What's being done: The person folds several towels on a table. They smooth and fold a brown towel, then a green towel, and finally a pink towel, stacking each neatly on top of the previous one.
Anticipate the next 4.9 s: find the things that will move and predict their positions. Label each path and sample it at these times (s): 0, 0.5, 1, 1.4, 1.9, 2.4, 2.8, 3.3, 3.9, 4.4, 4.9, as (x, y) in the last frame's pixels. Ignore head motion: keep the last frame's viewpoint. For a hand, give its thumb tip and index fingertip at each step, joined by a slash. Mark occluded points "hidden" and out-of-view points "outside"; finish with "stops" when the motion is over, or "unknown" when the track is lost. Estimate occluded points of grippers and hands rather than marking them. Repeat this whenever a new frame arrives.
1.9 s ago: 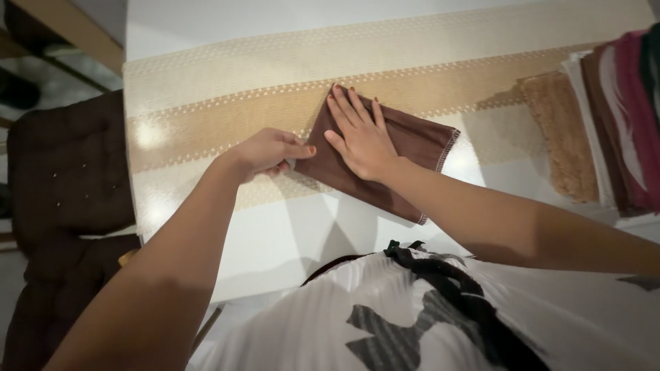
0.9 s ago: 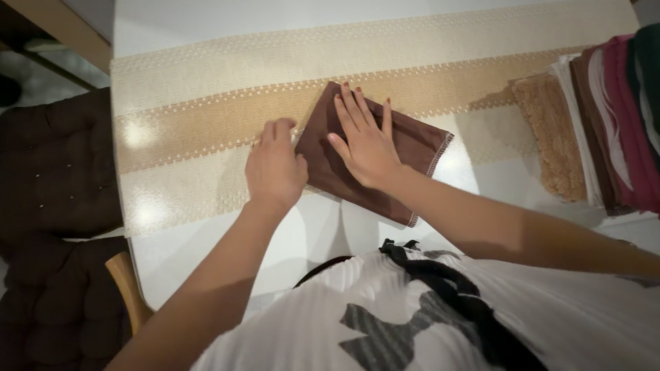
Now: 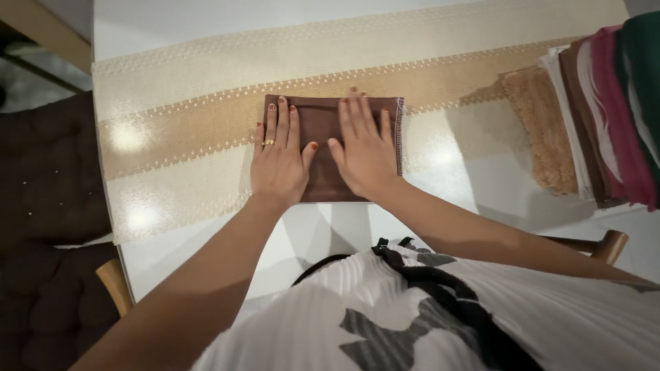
folded brown towel with white stitched hem: (332, 149) (331, 151) (312, 138) (304, 135) (305, 138) (305, 137) (307, 140) (311, 140) (306, 120) (335, 105) (335, 129)
left hand: (313, 142)/(290, 106) (315, 146)/(287, 110) (318, 144)/(292, 107) (351, 136)/(343, 95) (369, 149)/(347, 97) (367, 151)/(347, 99) (367, 151)/(347, 100) (360, 185)/(350, 140) (289, 171)/(285, 156) (269, 102)/(266, 105) (279, 93)/(254, 82)
right hand: (331, 142)/(346, 100) (343, 138)/(367, 97) (363, 124)/(371, 100) (368, 138)/(373, 121) (386, 164)/(387, 162) (378, 161)/(387, 159) (374, 156)/(391, 146) (377, 147)/(392, 142) (380, 150)/(373, 127) (408, 89)/(411, 92) (390, 107)/(411, 88)

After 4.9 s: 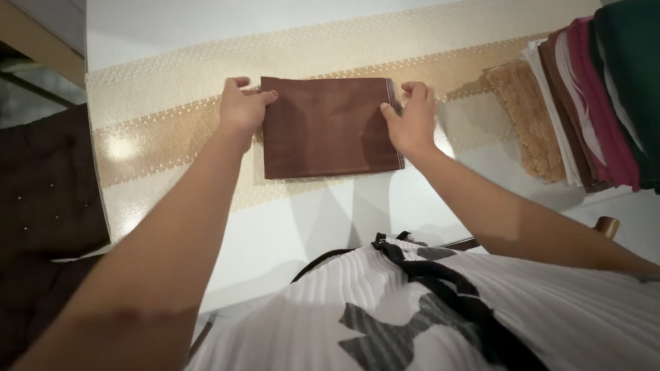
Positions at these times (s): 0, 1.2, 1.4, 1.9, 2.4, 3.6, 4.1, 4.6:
folded brown towel with white stitched hem: (330, 127) (329, 126) (327, 125) (328, 125) (323, 122) (331, 126) (333, 122) (325, 114)
left hand: (274, 92)/(250, 83) (272, 161)/(262, 163) (270, 158)/(264, 156) (274, 154)/(267, 163) (274, 152)/(253, 150) (269, 73)/(263, 87) (267, 78)/(256, 88) (318, 115)/(295, 77)
right hand: (384, 104)/(405, 85) (276, 129)/(267, 91) (274, 130)/(264, 92) (273, 127)/(266, 92) (305, 124)/(311, 83) (386, 71)/(392, 86) (386, 66)/(396, 72) (338, 115)/(354, 77)

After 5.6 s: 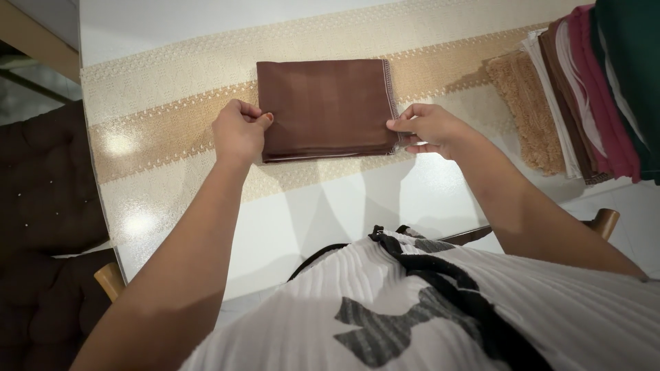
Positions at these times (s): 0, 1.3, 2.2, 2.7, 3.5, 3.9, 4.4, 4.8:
folded brown towel with white stitched hem: (326, 109) (326, 111) (318, 112) (318, 112) (305, 107) (322, 120) (332, 135) (335, 135)
left hand: (270, 118)/(259, 121) (280, 121)/(276, 115) (372, 151)/(348, 103) (375, 171)/(379, 129) (335, 182)/(340, 176) (326, 164)/(320, 146) (280, 75)/(271, 78) (298, 80)/(295, 82)
right hand: (390, 126)/(401, 127) (387, 136)/(400, 134) (396, 94)/(395, 99) (392, 84)/(400, 83) (381, 114)/(385, 118) (393, 151)/(400, 155) (349, 98)/(360, 75) (335, 116)/(361, 75)

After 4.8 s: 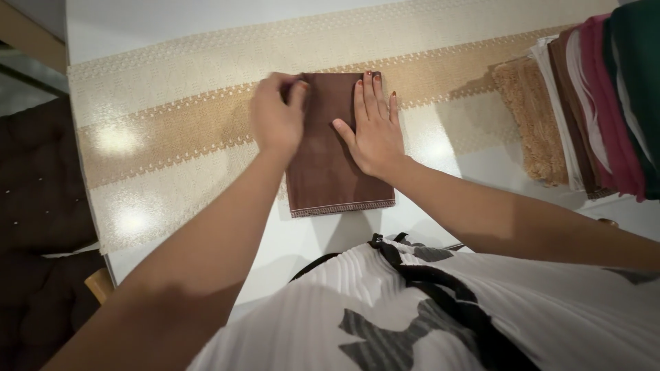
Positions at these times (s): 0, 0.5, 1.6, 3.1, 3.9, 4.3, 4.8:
left hand: (299, 85)/(296, 88) (271, 87)/(256, 73) (284, 87)/(275, 88) (273, 118)/(279, 91) (284, 119)/(284, 85) stops
right hand: (336, 122)/(362, 81) (339, 119)/(364, 79) (291, 154)/(304, 96) (294, 135)/(288, 87) (299, 190)/(282, 150) (290, 199)/(277, 167) (297, 223)/(281, 184)

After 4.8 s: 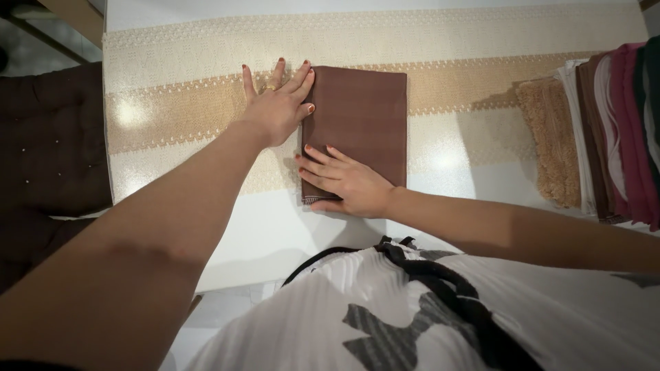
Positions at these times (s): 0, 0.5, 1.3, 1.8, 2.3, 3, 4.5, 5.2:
left hand: (308, 107)/(311, 75) (310, 108)/(312, 76) (315, 119)/(323, 72) (344, 123)/(366, 87) (400, 168)/(400, 124) (398, 140)/(401, 105) (413, 195)/(404, 119) (383, 185)/(377, 122)
right hand: (313, 212)/(301, 172) (320, 215)/(305, 192) (361, 117)/(387, 81) (405, 84)/(411, 81) (402, 73)/(408, 70) (396, 76)/(405, 64) (414, 105)/(395, 96) (398, 160)/(395, 89)

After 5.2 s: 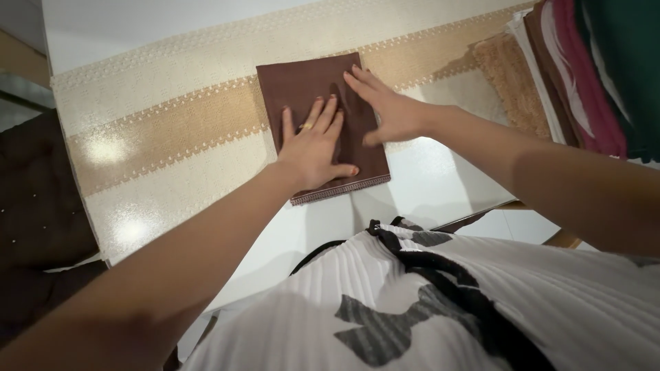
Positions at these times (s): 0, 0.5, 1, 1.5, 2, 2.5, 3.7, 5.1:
folded brown towel with white stitched hem: (323, 126) (322, 125) (323, 127) (334, 120) (311, 121) (316, 123) (317, 92) (299, 124)
left hand: (355, 176)/(338, 112) (348, 193)/(330, 115) (271, 69)/(263, 51) (268, 142)/(248, 136) (307, 116)/(287, 77) (312, 120)/(287, 80) (240, 75)/(248, 69) (299, 120)/(300, 89)
right hand: (366, 147)/(349, 74) (366, 188)/(341, 95) (359, 112)/(375, 84) (338, 69)/(332, 61) (318, 129)/(333, 86) (320, 131)/(341, 89) (391, 62)/(390, 57) (327, 131)/(335, 91)

